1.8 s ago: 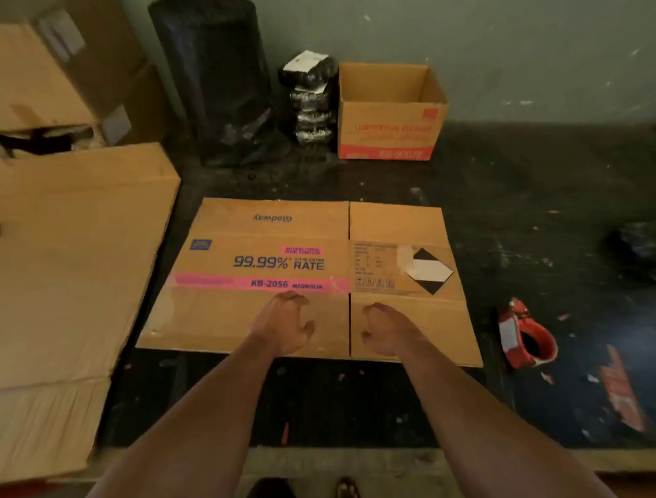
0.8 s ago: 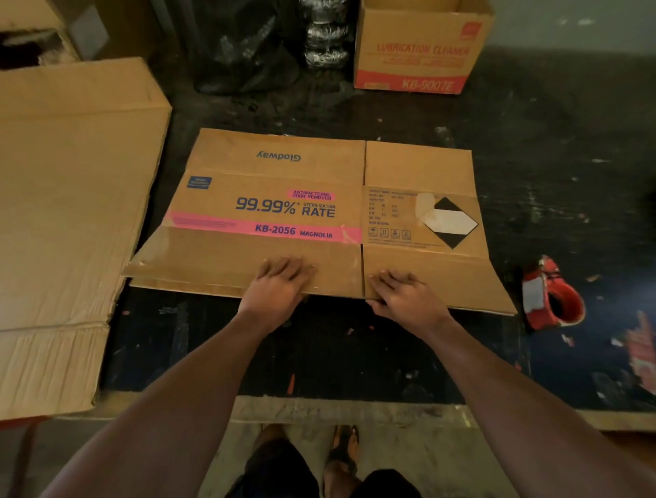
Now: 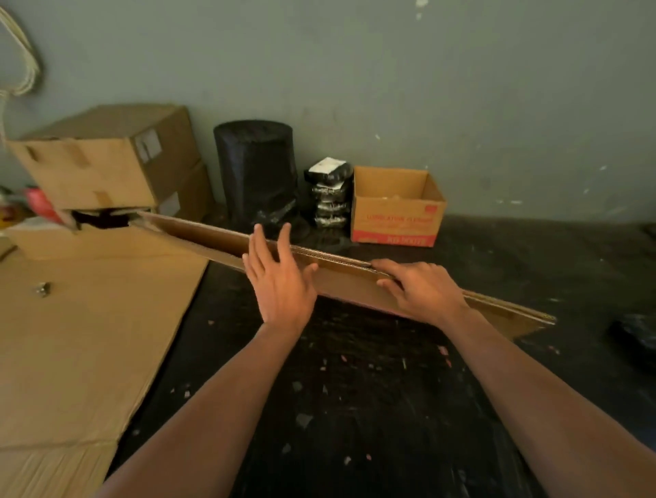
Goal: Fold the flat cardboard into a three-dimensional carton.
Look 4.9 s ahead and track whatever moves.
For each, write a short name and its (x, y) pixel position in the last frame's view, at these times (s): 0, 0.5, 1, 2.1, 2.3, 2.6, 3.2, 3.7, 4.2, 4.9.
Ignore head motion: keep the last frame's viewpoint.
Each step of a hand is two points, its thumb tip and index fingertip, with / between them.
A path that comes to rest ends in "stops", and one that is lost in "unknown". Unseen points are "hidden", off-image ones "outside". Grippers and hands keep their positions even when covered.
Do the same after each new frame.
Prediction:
brown cardboard carton with pink stripe: (340, 275) (354, 273) (348, 275) (320, 323) (315, 315) (322, 319) (341, 322) (338, 309) (349, 297) (338, 296)
left hand: (313, 266)/(286, 228) (342, 217)/(265, 218) (315, 183)/(247, 163) (304, 228)/(270, 201) (288, 238)/(263, 209) (278, 251)/(257, 208) (306, 274)/(274, 211) (283, 241)/(263, 202) (265, 218)/(261, 194) (276, 231)/(260, 198)
right hand: (378, 276)/(368, 256) (380, 260)/(370, 237) (356, 240)/(337, 205) (327, 240)/(317, 211) (309, 234)/(308, 206) (350, 227)/(331, 206) (395, 234)/(385, 210) (409, 229)/(393, 209) (431, 236)/(412, 207) (425, 235)/(410, 212)

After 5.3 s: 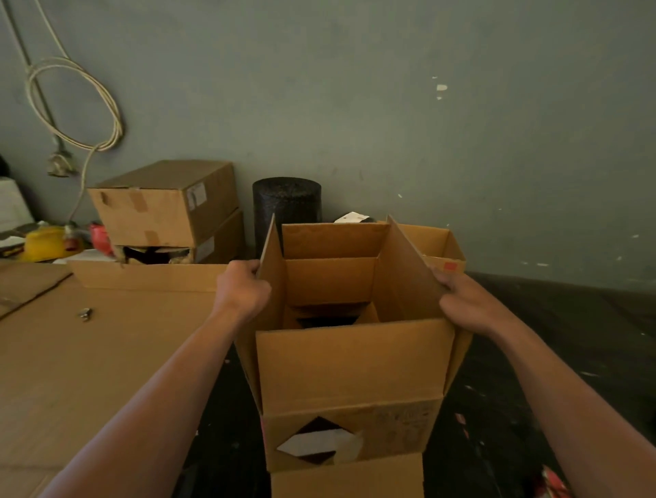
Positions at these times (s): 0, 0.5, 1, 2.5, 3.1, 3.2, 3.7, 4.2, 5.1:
brown cardboard carton with pink stripe: (346, 349) (355, 355) (343, 388) (343, 391) (344, 388) (342, 387) (340, 386) (335, 390) (324, 400)
left hand: (262, 283)/(265, 263) (266, 284)/(270, 258) (268, 337)/(267, 301) (287, 316)/(283, 280) (283, 318)/(280, 282) (283, 319)/(278, 280) (277, 327)/(273, 289) (274, 341)/(272, 305) (275, 374)/(274, 318)
right hand: (437, 298)/(423, 260) (448, 314)/(437, 276) (428, 353)/(428, 306) (361, 299)/(367, 265) (340, 323)/(344, 317) (334, 325)/(338, 309) (328, 331)/(335, 318) (306, 410)/(301, 388) (324, 443)/(325, 416)

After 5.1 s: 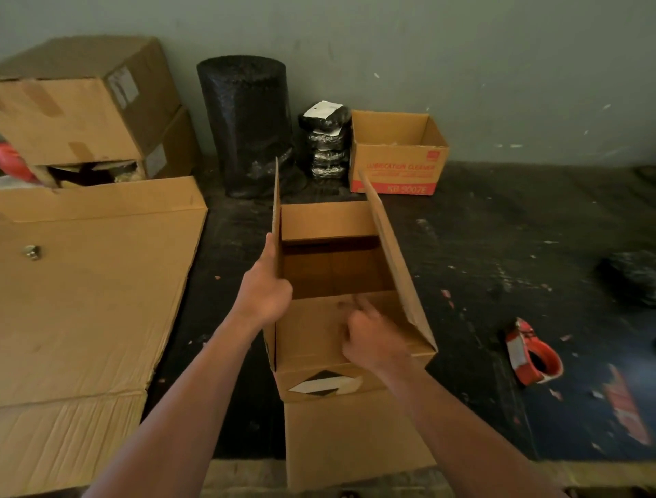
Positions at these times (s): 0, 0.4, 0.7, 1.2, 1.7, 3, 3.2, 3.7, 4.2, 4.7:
brown cardboard carton with pink stripe: (338, 298) (343, 295) (343, 295) (348, 291) (345, 293) (327, 271) (327, 276) (340, 308) (338, 308) (345, 309)
left hand: (287, 281)/(273, 224) (285, 281)/(271, 225) (294, 273)/(277, 227) (336, 318)/(337, 285) (325, 262)/(325, 244) (277, 223)/(250, 210) (252, 240)/(223, 221) (268, 307)/(226, 293) (275, 297)/(247, 277) (285, 291)/(261, 271)
right hand: (342, 333)/(337, 312) (399, 278)/(413, 247) (368, 317)/(367, 309) (379, 312)/(391, 289) (351, 316)/(383, 301) (388, 280)/(436, 272) (398, 263)/(427, 253) (409, 284)/(449, 249) (405, 294)/(430, 270) (413, 295)/(441, 273)

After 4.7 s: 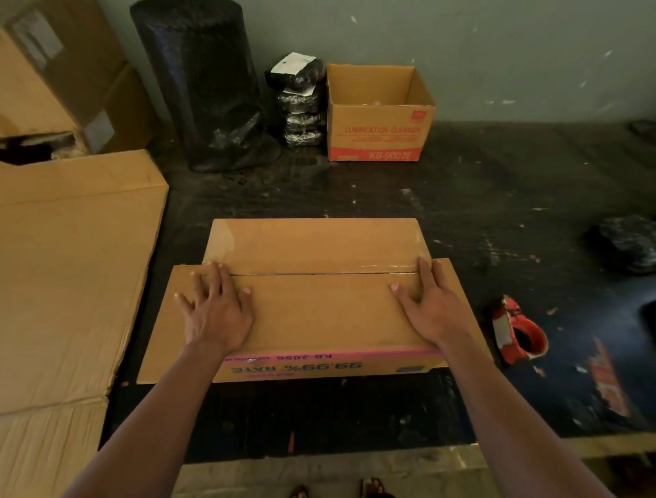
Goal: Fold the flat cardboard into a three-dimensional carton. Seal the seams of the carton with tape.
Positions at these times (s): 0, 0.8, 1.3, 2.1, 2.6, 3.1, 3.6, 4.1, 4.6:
brown cardboard carton with pink stripe: (320, 300) (303, 296) (324, 296) (307, 301) (310, 297) (309, 302) (310, 299) (316, 298) (325, 301)
red tape dispenser: (518, 333) (519, 324) (509, 327) (513, 312) (506, 301) (505, 293) (477, 281) (424, 260) (359, 245)
left hand: (251, 285)/(223, 262) (447, 298)/(430, 263) (445, 299)/(429, 264) (439, 290)/(426, 260) (434, 290)/(426, 262) (432, 288)/(425, 260) (390, 279)/(391, 257) (319, 274)/(316, 252) (269, 271)/(263, 251)
right hand: (393, 282)/(424, 255) (501, 330)/(513, 313) (513, 351)/(513, 332) (539, 282)/(530, 294) (544, 295)/(521, 288) (539, 299)/(514, 274) (479, 271)/(467, 262) (411, 262)/(406, 243) (333, 238)/(333, 230)

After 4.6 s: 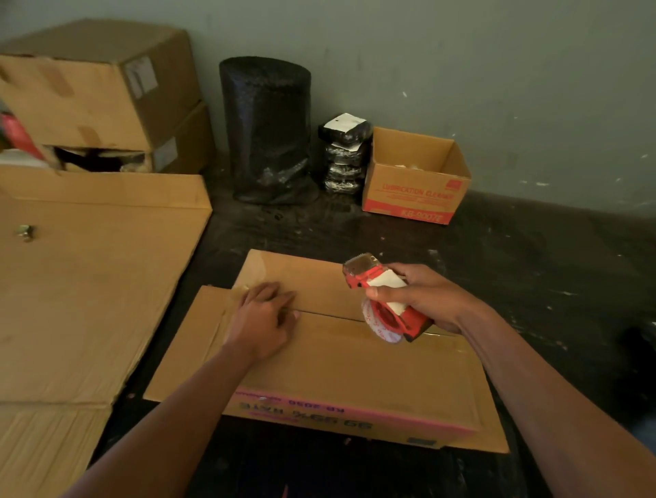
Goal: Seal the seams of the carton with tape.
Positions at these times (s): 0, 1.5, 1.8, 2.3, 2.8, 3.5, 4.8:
red tape dispenser: (387, 301) (335, 295) (326, 287) (296, 295) (288, 288) (282, 279) (282, 283)
left hand: (295, 309)/(292, 288) (274, 308)/(264, 280) (252, 304)/(253, 279) (241, 297)/(249, 281) (239, 279)/(254, 274) (242, 277)/(264, 280) (238, 276)/(250, 277)
right hand: (368, 291)/(367, 283) (315, 278)/(320, 282) (312, 278)/(312, 280) (281, 288)/(281, 280) (273, 287)/(274, 278) (268, 275)/(265, 265) (260, 273)/(267, 280)

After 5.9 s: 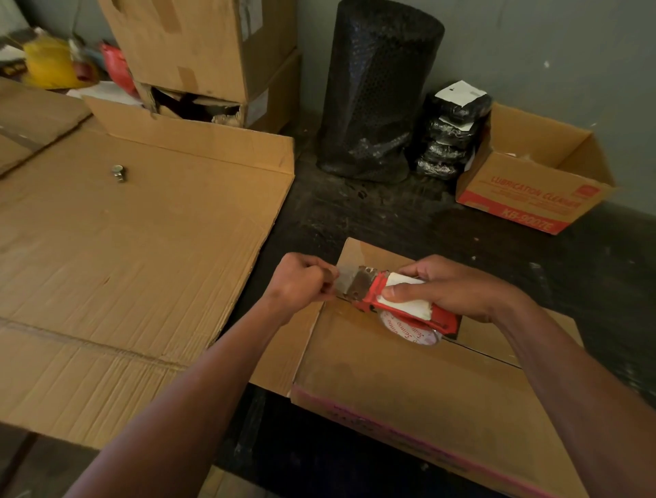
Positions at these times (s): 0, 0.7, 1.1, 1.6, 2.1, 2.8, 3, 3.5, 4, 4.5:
red tape dispenser: (406, 304) (394, 309) stops
left hand: (329, 276)/(337, 278) (313, 287)/(327, 289) (311, 288)/(322, 289) (314, 286)/(327, 285) (314, 289)/(326, 290) (314, 293)/(324, 294) (313, 294)/(324, 293) (314, 296)/(323, 295) (318, 291)/(313, 291) (323, 289)/(330, 287)
right hand: (382, 288)/(376, 288) (367, 296)/(369, 299) (365, 296)/(367, 299) (370, 294)/(369, 295) (370, 295)/(368, 296) (369, 297)/(370, 299) stops

